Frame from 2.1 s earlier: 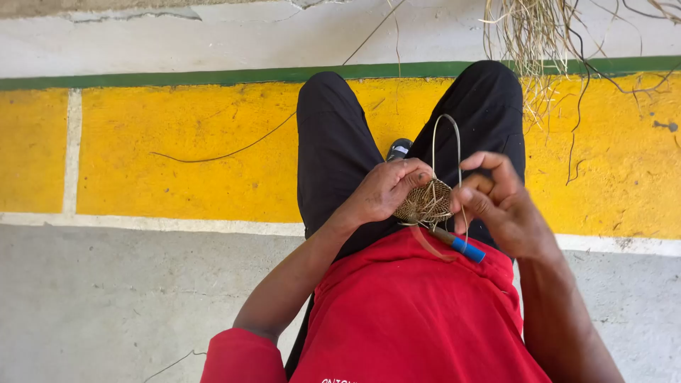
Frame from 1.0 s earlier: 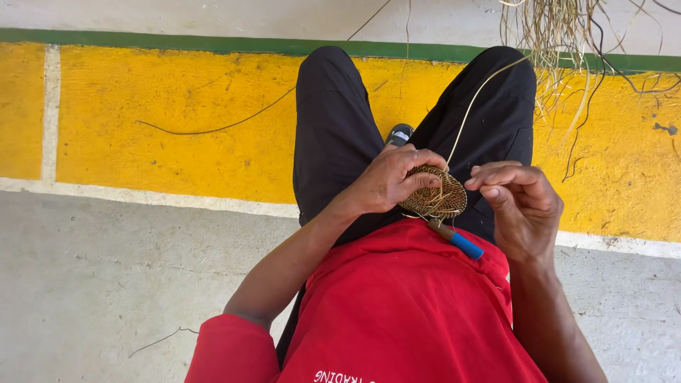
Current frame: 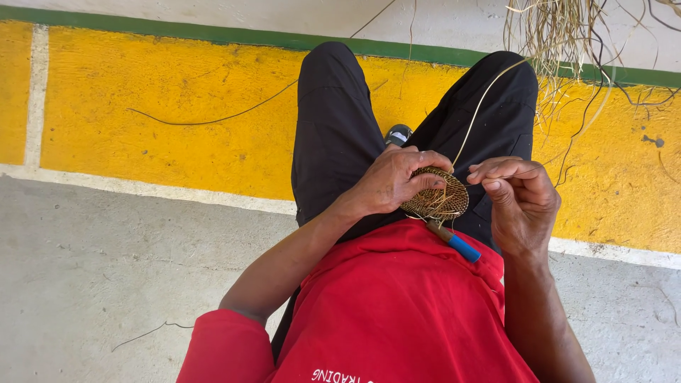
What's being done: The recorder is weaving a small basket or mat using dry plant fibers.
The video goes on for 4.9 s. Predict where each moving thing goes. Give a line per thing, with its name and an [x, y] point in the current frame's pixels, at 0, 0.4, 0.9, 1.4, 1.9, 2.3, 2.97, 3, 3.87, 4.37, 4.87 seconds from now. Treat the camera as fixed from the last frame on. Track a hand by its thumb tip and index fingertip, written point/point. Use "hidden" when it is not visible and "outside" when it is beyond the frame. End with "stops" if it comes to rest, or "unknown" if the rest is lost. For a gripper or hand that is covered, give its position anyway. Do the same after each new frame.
small woven basket: [438, 195] [438, 196] [437, 202] [437, 208] [428, 207] [431, 205] [429, 202] [430, 201] [428, 199] [420, 193] [420, 193]
pale weaving fiber strand: [495, 80] [497, 80] [481, 291] [504, 179] [494, 215] [491, 231] [531, 242] [511, 228] [480, 107] [457, 96] [453, 92]
left hand: [446, 186]/[449, 170] [447, 188]/[450, 169] [432, 187]/[448, 175] [434, 195]/[450, 185] [431, 185]/[438, 185] [432, 187]/[443, 183] [430, 179]/[442, 177] [432, 179]/[443, 177] [431, 171]/[437, 167] [433, 168]/[436, 171] [431, 162]/[434, 169]
right hand: [487, 181]/[495, 175] [483, 177]/[495, 173] [467, 192]/[463, 182] [552, 71]/[549, 64] [454, 152]/[469, 172] [466, 167]/[467, 183] [453, 162]/[443, 163] [448, 168]/[441, 169] [564, 19]/[569, 25] [455, 191]/[451, 180] [454, 213]/[443, 207]

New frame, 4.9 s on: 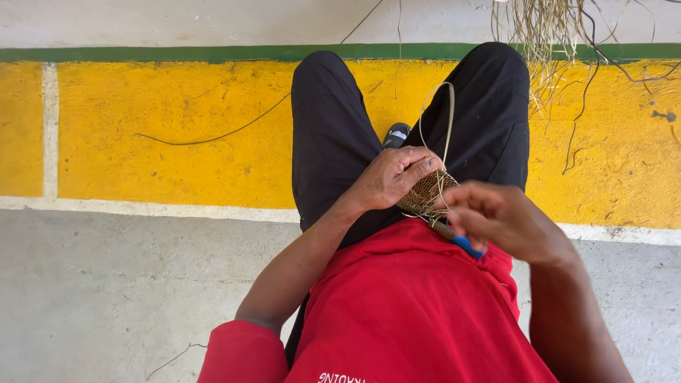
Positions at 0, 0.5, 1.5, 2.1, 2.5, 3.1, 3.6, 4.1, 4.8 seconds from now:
small woven basket: [427, 194] [433, 192] [434, 193] [441, 201] [439, 203] [430, 203] [440, 196] [442, 203] [437, 199]
pale weaving fiber strand: [450, 90] [460, 79] [461, 76] [499, 270] [520, 185] [488, 132] [493, 139] [457, 141] [446, 128]
left hand: [434, 161]/[438, 168] [431, 163]/[442, 165] [434, 166]/[444, 160] [431, 189]/[454, 173] [432, 184]/[447, 168] [434, 179]/[435, 176] [438, 181]/[444, 176] [438, 187]/[450, 183] [433, 185]/[445, 181]
right hand: [463, 210]/[452, 205] [475, 184]/[481, 179] [467, 172]/[477, 167] [458, 174]/[449, 166] [505, 91]/[513, 86] [446, 161]/[447, 164] [459, 172]/[462, 186] [481, 105]/[488, 126] [474, 46]/[479, 76]

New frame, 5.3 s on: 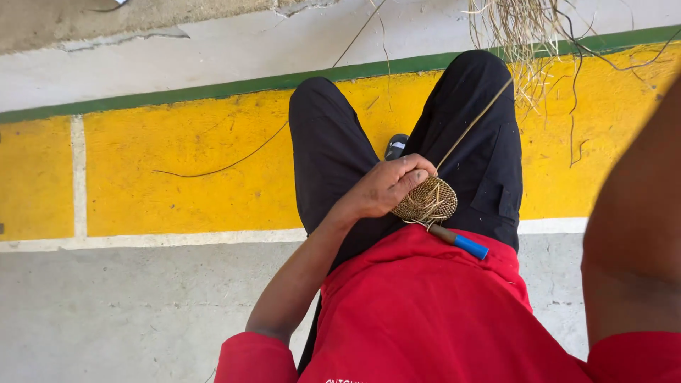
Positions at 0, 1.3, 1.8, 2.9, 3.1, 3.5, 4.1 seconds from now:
small woven basket: [428, 200] [420, 199] [417, 201] [434, 216] [424, 201] stops
pale weaving fiber strand: hidden [445, 92] [448, 107] [442, 136] [435, 124] [451, 131] [446, 127]
left hand: [424, 176]/[431, 176] [418, 179]/[426, 169] [418, 179]/[429, 165] [418, 208]/[435, 192] [413, 186]/[426, 172] [420, 186]/[427, 176] [419, 184]/[431, 178]

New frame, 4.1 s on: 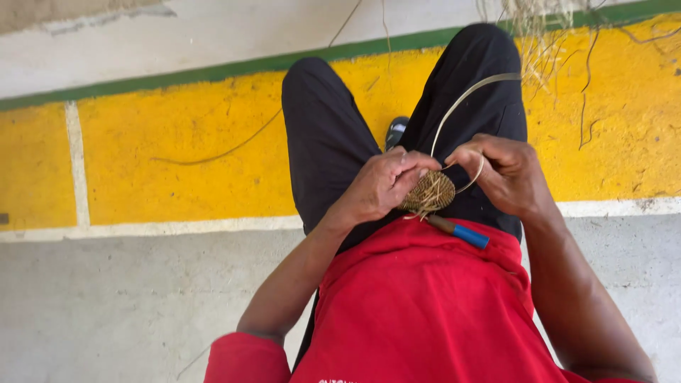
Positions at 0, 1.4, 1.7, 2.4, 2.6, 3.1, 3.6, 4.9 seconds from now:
small woven basket: [428, 191] [429, 185] [424, 183] [421, 185] [424, 186] [424, 187] [423, 189] [415, 204]
pale weaving fiber strand: [455, 104] [458, 95] [452, 94] [434, 91] [455, 76] [452, 85] [460, 93] [426, 142]
left hand: [423, 167]/[436, 161] [422, 158]/[427, 148] [419, 149]/[426, 150] [408, 145]/[427, 157] [420, 162]/[429, 153] [419, 169]/[432, 152] [422, 169]/[434, 153] [411, 209]/[408, 188]
right hand: [466, 144]/[458, 157] [510, 17]/[505, 46] unknown

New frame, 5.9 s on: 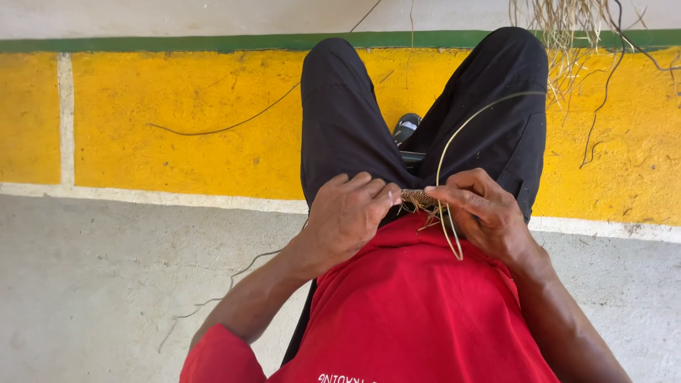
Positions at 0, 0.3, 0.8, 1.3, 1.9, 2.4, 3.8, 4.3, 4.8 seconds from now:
small woven basket: [418, 200] [425, 205] [414, 209] [417, 209] [418, 202] [423, 207] [443, 196] stops
pale weaving fiber strand: [446, 147] [454, 147] [460, 168] [466, 171] [454, 142] [428, 150] [449, 115] [468, 122] [502, 178]
dark wavy fiber strand: [231, 282] [216, 267] [215, 230] [207, 194] [215, 144] [222, 222] [238, 150] [249, 148] [252, 134]
left hand: [393, 202]/[393, 195] [399, 201]/[400, 194] [411, 188]/[405, 184] [413, 199]/[405, 195] [409, 203]/[403, 190] [401, 229]/[395, 212] [439, 179]/[440, 173] [436, 175]/[449, 167] [437, 178]/[451, 173]
right hand: [445, 208]/[431, 193] [448, 209]/[432, 195] [438, 214]/[427, 195] [434, 218]/[425, 200] [433, 213]/[424, 193] [450, 223]/[449, 207] [458, 160]/[457, 158] [460, 178]/[460, 175] [459, 137]/[455, 139]

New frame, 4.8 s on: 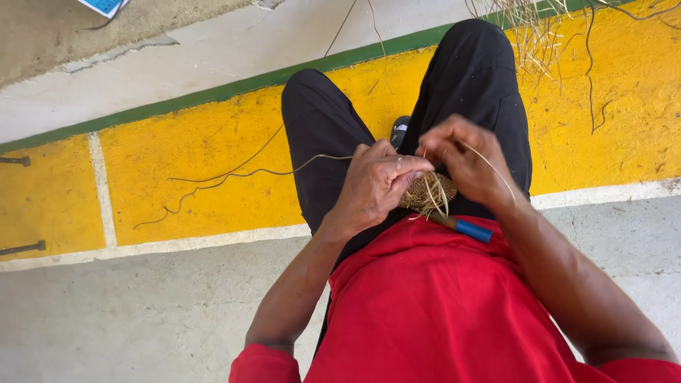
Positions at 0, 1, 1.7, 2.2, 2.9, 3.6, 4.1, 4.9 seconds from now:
small woven basket: [429, 193] [425, 189] [423, 184] [421, 183] [430, 202] [414, 206] stops
pale weaving fiber strand: [484, 160] [424, 118] [432, 77] [434, 69] [523, 298] [493, 279] [499, 270] [520, 250]
dark wavy fiber strand: [239, 176] [246, 178] [242, 202] [238, 204] [240, 223] [240, 233] [240, 230] [235, 195]
left hand: [420, 175]/[431, 167] [415, 165]/[420, 156] [409, 161]/[420, 152] [405, 164]/[417, 151] [416, 212]/[436, 189] [415, 228]/[420, 203] [402, 218]/[401, 207] [404, 192]/[405, 192]
right hand: [432, 132]/[430, 134] [436, 23]/[447, 49] [456, 159]/[462, 146] [432, 159]/[432, 153] [440, 176]/[434, 171] [445, 215]/[434, 195] [441, 224]/[430, 216] [433, 198]/[425, 193]

